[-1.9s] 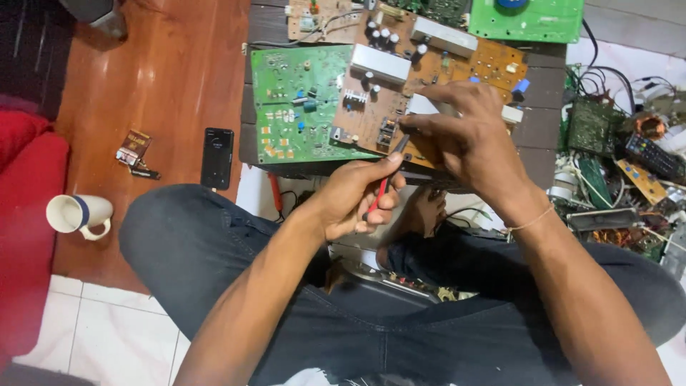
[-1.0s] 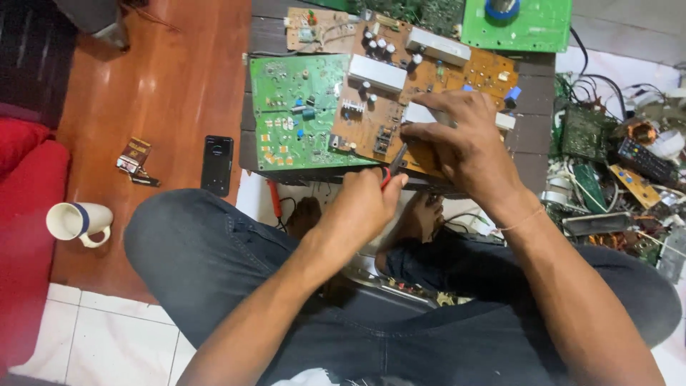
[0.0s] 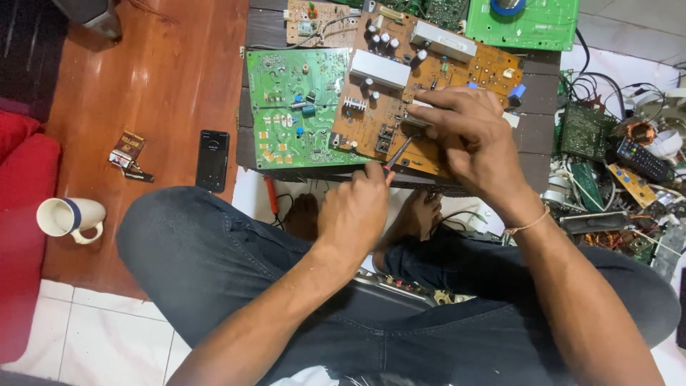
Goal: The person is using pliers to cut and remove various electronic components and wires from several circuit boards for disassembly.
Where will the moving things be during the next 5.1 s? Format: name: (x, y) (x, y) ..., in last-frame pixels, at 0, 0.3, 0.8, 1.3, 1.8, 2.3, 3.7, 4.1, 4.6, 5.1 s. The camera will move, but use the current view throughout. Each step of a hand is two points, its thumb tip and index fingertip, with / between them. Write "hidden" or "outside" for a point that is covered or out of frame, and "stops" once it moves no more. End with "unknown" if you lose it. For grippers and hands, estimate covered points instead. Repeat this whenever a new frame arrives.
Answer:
left hand: (386, 172)/(368, 182) (375, 172)/(367, 178) (398, 181)/(377, 204) (397, 179)/(401, 203) (396, 177)/(405, 200) (397, 171)/(406, 195) (402, 161)/(412, 181) (402, 166)/(398, 187) (398, 169)/(390, 181) (396, 162)/(406, 182)
right hand: (442, 138)/(411, 116) (435, 138)/(412, 115) (418, 148)/(414, 124) (416, 136)/(416, 130) (417, 130)/(420, 131) (423, 130)/(419, 127) (411, 122)/(419, 127) (409, 121)/(417, 127) (410, 120)/(412, 117) (410, 122)/(417, 126)

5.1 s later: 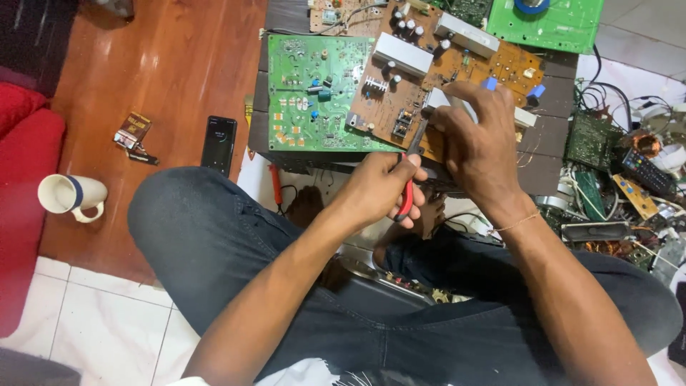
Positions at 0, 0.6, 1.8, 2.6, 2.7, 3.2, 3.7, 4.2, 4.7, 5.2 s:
red-handled needle-nose pliers: (408, 159) (412, 158) (413, 158) (410, 162) (413, 161) (411, 161) (404, 150) (409, 139) (406, 158) (412, 155)
left hand: (412, 158)/(420, 179) (415, 158)/(424, 178) (412, 153)/(426, 168) (414, 166)/(428, 170) (414, 166)/(426, 169) (420, 164)/(426, 174) (412, 155)/(412, 172) (401, 158)/(405, 178) (411, 160)/(416, 182) (409, 146)/(414, 163)

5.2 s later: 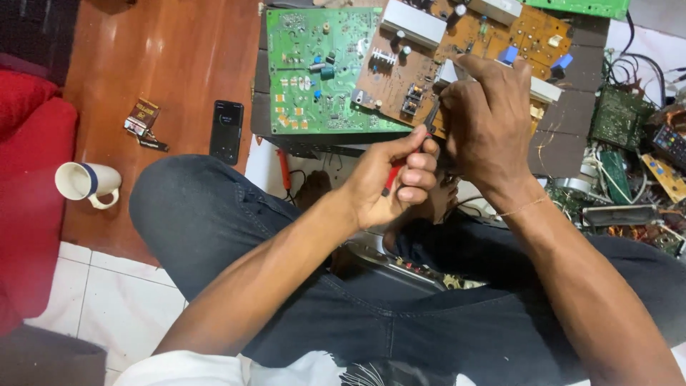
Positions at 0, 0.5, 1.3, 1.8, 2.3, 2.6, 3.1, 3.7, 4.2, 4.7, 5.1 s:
red-handled needle-nose pliers: (420, 136) (420, 137) (424, 141) (427, 144) (424, 140) (426, 136) (426, 135) (429, 142) (428, 148) (423, 144) (410, 142)
left hand: (418, 128)/(422, 145) (414, 126)/(418, 146) (429, 141)/(440, 168) (432, 145)/(441, 170) (433, 142)/(440, 166) (429, 132)/(437, 153) (424, 128)/(429, 145) (420, 138)/(412, 157) (417, 142)/(421, 165) (425, 143)/(434, 175) (418, 151)/(403, 179)
right hand: (447, 89)/(452, 89) (453, 88)/(457, 91) (452, 92)/(459, 93) (453, 94)/(458, 95) (456, 91)/(457, 94) (451, 91)/(457, 92) (450, 92)/(455, 95) (450, 94)/(453, 98) (450, 96)/(455, 100) (449, 102)/(455, 90) (464, 99)/(462, 85)

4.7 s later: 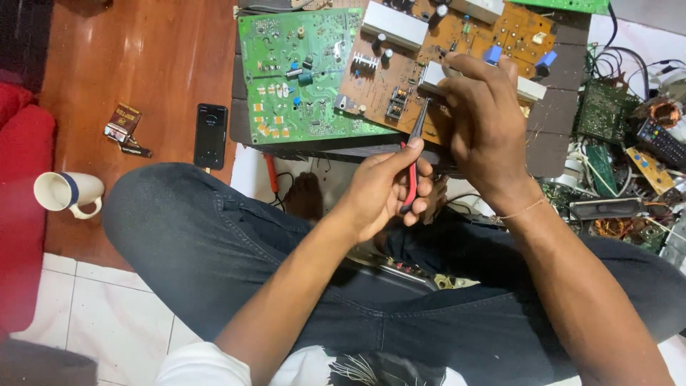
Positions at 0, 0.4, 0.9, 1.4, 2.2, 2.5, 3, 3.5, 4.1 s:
red-handled needle-nose pliers: (413, 143) (400, 140) (401, 132) (394, 141) (399, 147) (396, 143) (404, 143) (411, 141) (414, 140)
left hand: (414, 141)/(424, 173) (408, 149)/(393, 178) (395, 148)/(374, 152) (400, 153)/(389, 176) (406, 173)/(379, 165) (394, 168)/(382, 176) (410, 154)/(414, 174) (412, 141)/(422, 169) (418, 144)/(426, 170)
right hand: (438, 100)/(443, 88) (452, 96)/(450, 82) (447, 99)/(452, 81) (433, 112)/(433, 100) (433, 105)/(431, 100) (433, 103)/(438, 99) (434, 103)/(440, 98) (438, 98)/(439, 97) (440, 95)/(440, 96)

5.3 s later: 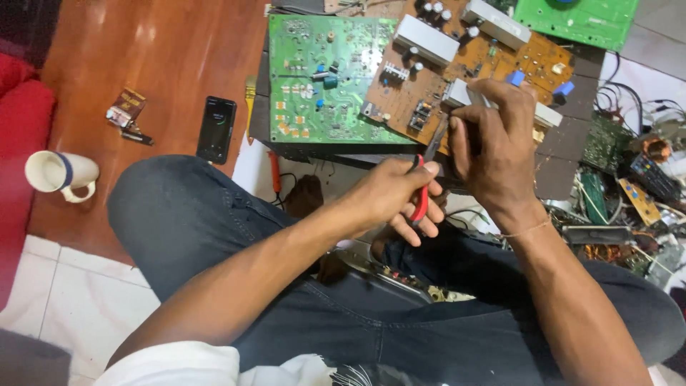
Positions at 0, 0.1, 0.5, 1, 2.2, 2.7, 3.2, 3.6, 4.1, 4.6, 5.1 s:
red-handled needle-nose pliers: (424, 161) (426, 162) (426, 157) (424, 154) (419, 141) (430, 150) (432, 151) (425, 143) stops
left hand: (431, 160)/(434, 191) (431, 160)/(435, 191) (433, 164)/(433, 190) (426, 167)/(419, 190) (422, 158)/(412, 184) (432, 147)/(437, 175) (432, 147)/(433, 177) (428, 160)/(415, 186) (412, 153)/(403, 161) (419, 158)/(408, 162) (432, 138)/(428, 169)

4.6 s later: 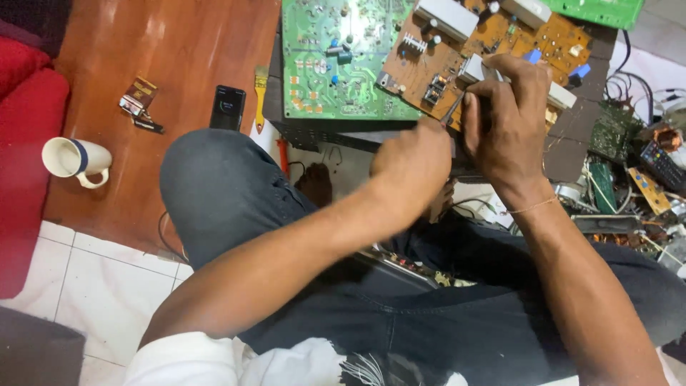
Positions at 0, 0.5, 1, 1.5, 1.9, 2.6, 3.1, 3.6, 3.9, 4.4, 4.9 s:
red-handled needle-nose pliers: (439, 128) (444, 127) (441, 142) (440, 145) (439, 139) (439, 156) (439, 151) (450, 163) stops
left hand: (432, 141)/(421, 146) (449, 119)/(443, 151) (454, 142)/(448, 178) (449, 147)/(445, 178) (445, 141)/(444, 172) (448, 163)/(442, 187) (448, 154)/(447, 180) (451, 177)/(439, 193) (453, 173)/(430, 187) (448, 168)/(426, 169) (448, 171)/(424, 170)
right hand: (470, 93)/(477, 95) (472, 90)/(478, 92) (490, 92)/(491, 78) (488, 95)/(489, 78) (516, 100)/(509, 81) (522, 104)/(528, 91) (520, 108)/(524, 92) (519, 109)/(528, 88) (514, 106)/(526, 104) (519, 116)/(534, 108) (665, 110)/(671, 107)

